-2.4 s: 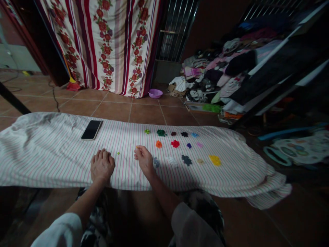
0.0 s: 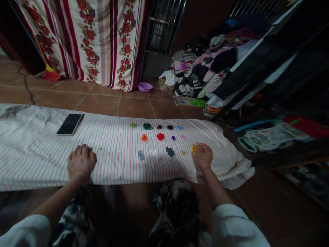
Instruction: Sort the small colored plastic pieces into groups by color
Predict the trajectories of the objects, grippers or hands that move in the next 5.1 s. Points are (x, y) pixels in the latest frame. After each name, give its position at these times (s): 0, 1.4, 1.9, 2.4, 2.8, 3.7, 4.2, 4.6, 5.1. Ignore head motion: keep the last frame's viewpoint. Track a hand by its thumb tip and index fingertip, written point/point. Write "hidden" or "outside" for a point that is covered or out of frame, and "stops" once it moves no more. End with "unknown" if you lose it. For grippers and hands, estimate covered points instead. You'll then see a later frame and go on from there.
right hand: (198, 145)/(196, 146) (102, 149)/(98, 150) (129, 126)/(126, 125) (136, 123)/(133, 123) (135, 125)/(133, 122) (133, 126)/(133, 122) stops

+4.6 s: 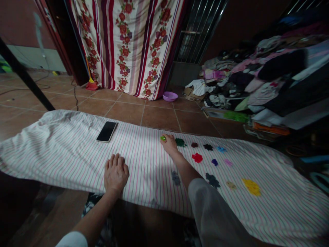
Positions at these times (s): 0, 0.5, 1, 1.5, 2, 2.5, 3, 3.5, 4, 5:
right hand: (161, 140)/(162, 135) (161, 139)/(160, 136) (167, 139)/(164, 136) (168, 140)/(164, 138) (167, 141)/(164, 140) (179, 145)/(173, 143) (184, 157)/(177, 152) (184, 158)/(176, 152) (179, 159)/(171, 153) (178, 163)/(173, 152)

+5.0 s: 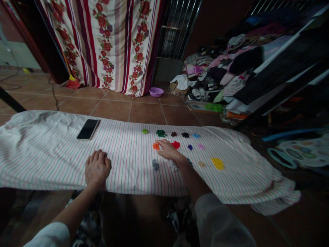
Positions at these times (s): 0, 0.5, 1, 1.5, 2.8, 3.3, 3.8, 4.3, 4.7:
pile of orange plastic pieces: (156, 146) (156, 146) (155, 145) (150, 146) stops
left hand: (106, 158)/(106, 154) (106, 158)/(105, 154) (106, 158)/(105, 154) (106, 158)/(106, 154) (106, 158)/(106, 154) (106, 159)/(106, 155) (153, 154)/(154, 145) (153, 151)/(155, 148) (152, 149)/(154, 148)
right hand: (160, 151)/(155, 142) (155, 149)/(152, 144) (153, 148)/(150, 146) (149, 149)/(147, 145) (156, 142)/(151, 139) (155, 148)/(150, 145) (169, 146)/(166, 144) (178, 147)/(175, 144) (174, 150)/(174, 142)

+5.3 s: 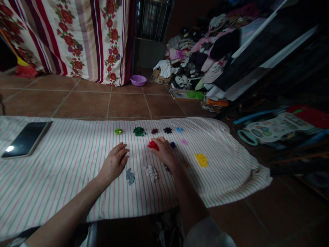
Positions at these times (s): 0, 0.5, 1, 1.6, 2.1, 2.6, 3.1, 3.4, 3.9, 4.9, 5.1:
pile of red plastic pieces: (153, 145) (150, 146) (145, 148) stops
pile of dark purple plastic pieces: (173, 145) (173, 145) (173, 145) (173, 145) (173, 145) (173, 145) (173, 145) (173, 145) (172, 145) (160, 145) (161, 146)
left hand: (126, 155)/(129, 152) (126, 155)/(129, 152) (125, 153)/(129, 150) (123, 155)/(128, 150) (137, 160)/(140, 153) (146, 153)/(144, 145) (147, 150)/(144, 145) (149, 152)/(144, 144) stops
right hand: (151, 149)/(150, 141) (147, 149)/(146, 144) (143, 152)/(140, 145) (150, 146)/(142, 141) (152, 146)/(143, 139) (149, 147)/(141, 142) (150, 147)/(141, 142) (155, 143)/(148, 138) (170, 146)/(169, 139) (159, 147)/(155, 143) (160, 147)/(154, 142)

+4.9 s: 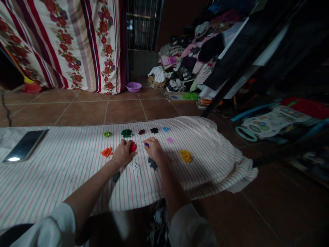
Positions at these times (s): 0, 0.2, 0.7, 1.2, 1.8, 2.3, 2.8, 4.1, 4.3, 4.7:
pile of pink plastic pieces: (170, 141) (170, 141) (169, 139) (167, 142) (162, 143) stops
left hand: (135, 152)/(132, 143) (135, 152)/(132, 143) (135, 152)/(132, 143) (135, 152)/(131, 144) (135, 152)/(131, 144) (133, 152)/(131, 144) (133, 151)/(132, 144) (131, 151)/(131, 144) (132, 153)/(130, 143) (125, 155)/(127, 153)
right hand: (146, 146)/(142, 142) (146, 146)/(141, 142) (168, 140)/(166, 135) (167, 142)/(163, 139) (162, 143)/(158, 141) (161, 143)/(158, 141) (161, 142)/(159, 141) (147, 147)/(142, 142) (146, 146)/(143, 140) (151, 140)/(146, 136)

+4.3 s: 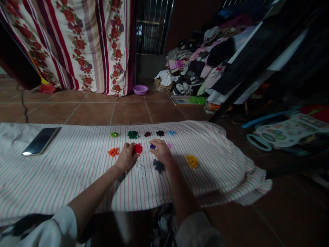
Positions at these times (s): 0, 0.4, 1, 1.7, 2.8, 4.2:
left hand: (137, 154)/(135, 145) (131, 156)/(133, 155) (150, 189)/(156, 183) (142, 188)/(147, 177) (145, 173)/(148, 170) (143, 172)/(148, 170)
right hand: (151, 149)/(148, 143) (156, 142)/(152, 138) (157, 159)/(152, 157) (150, 165)/(148, 163) (151, 166)/(150, 168) (152, 165)/(149, 166)

